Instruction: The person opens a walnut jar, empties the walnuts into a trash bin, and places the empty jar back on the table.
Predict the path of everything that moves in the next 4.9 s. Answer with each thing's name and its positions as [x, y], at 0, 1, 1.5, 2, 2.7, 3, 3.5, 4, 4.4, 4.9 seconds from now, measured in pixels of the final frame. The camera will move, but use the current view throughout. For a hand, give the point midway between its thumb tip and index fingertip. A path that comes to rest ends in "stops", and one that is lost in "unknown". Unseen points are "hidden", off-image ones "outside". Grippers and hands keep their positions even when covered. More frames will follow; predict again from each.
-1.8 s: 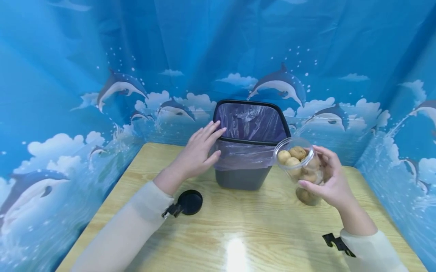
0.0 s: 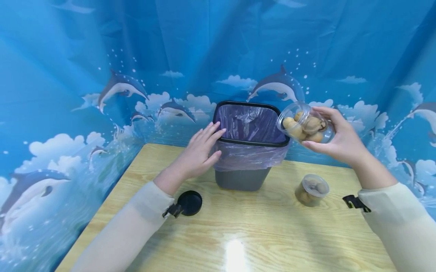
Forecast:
clear plastic jar: [305, 125] [297, 121] [296, 121] [294, 120] [294, 118] [292, 118] [290, 117] [288, 116] [287, 117] [285, 118]
bunch of walnuts: [305, 126] [297, 123] [296, 123] [294, 122] [293, 120] [291, 120] [290, 120] stops
right hand: [309, 126] [299, 122] [296, 122] [294, 122] [292, 121] [290, 120] [288, 118] [287, 119] [287, 120] [286, 122]

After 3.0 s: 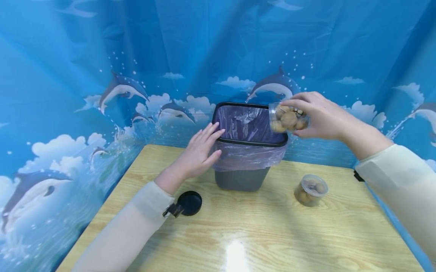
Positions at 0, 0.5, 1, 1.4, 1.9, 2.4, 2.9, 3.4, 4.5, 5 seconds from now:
clear plastic jar: [290, 118] [287, 117] [286, 116] [284, 117] [283, 118] [283, 119] [284, 119] [284, 119] [279, 123] [280, 123]
bunch of walnuts: [289, 120] [287, 120] [287, 119] [286, 119] [284, 121] [266, 132] hidden hidden hidden hidden

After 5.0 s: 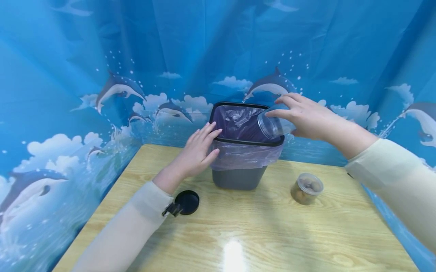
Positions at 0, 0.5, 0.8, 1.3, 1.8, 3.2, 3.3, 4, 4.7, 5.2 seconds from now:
clear plastic jar: [277, 122] [275, 123] [277, 117] [276, 122] [280, 121] [302, 128] [304, 130] [307, 143] [295, 161] [286, 171]
right hand: [279, 123] [277, 125] [279, 120] [278, 125] [281, 124] [301, 132] [303, 134] [309, 148] [299, 165] [290, 175]

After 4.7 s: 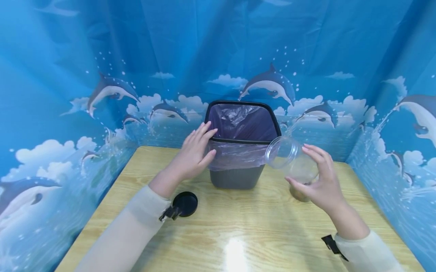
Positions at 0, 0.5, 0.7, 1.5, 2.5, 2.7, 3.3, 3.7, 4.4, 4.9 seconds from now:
clear plastic jar: [292, 160] [283, 171] [279, 175] [267, 187] [261, 193] stops
right hand: [296, 164] [288, 174] [284, 179] [271, 188] [264, 195] stops

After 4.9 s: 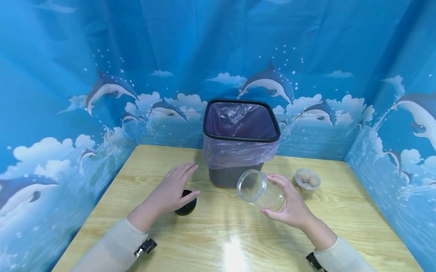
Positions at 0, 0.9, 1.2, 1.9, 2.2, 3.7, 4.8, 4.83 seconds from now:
black round jar lid: [185, 202] [185, 202] [185, 202] [185, 202] [184, 202] [196, 197] [209, 196] [209, 196]
left hand: [197, 179] [191, 190] [187, 193] [185, 201] [184, 201] [196, 196] [211, 194] [211, 194]

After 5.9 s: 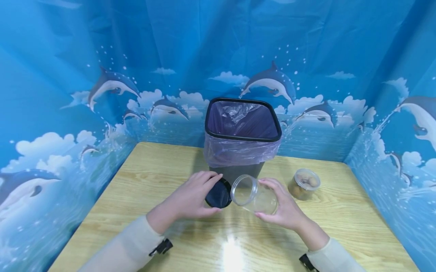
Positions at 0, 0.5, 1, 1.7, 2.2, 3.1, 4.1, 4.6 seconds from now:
black round jar lid: [219, 193] [219, 193] [220, 191] [227, 192] [230, 193] [233, 195] [235, 195] [236, 193]
left hand: [220, 192] [222, 191] [225, 190] [230, 191] [236, 193] [240, 194] [241, 199] [240, 191]
right hand: [258, 198] [256, 199] [254, 201] [250, 201] stops

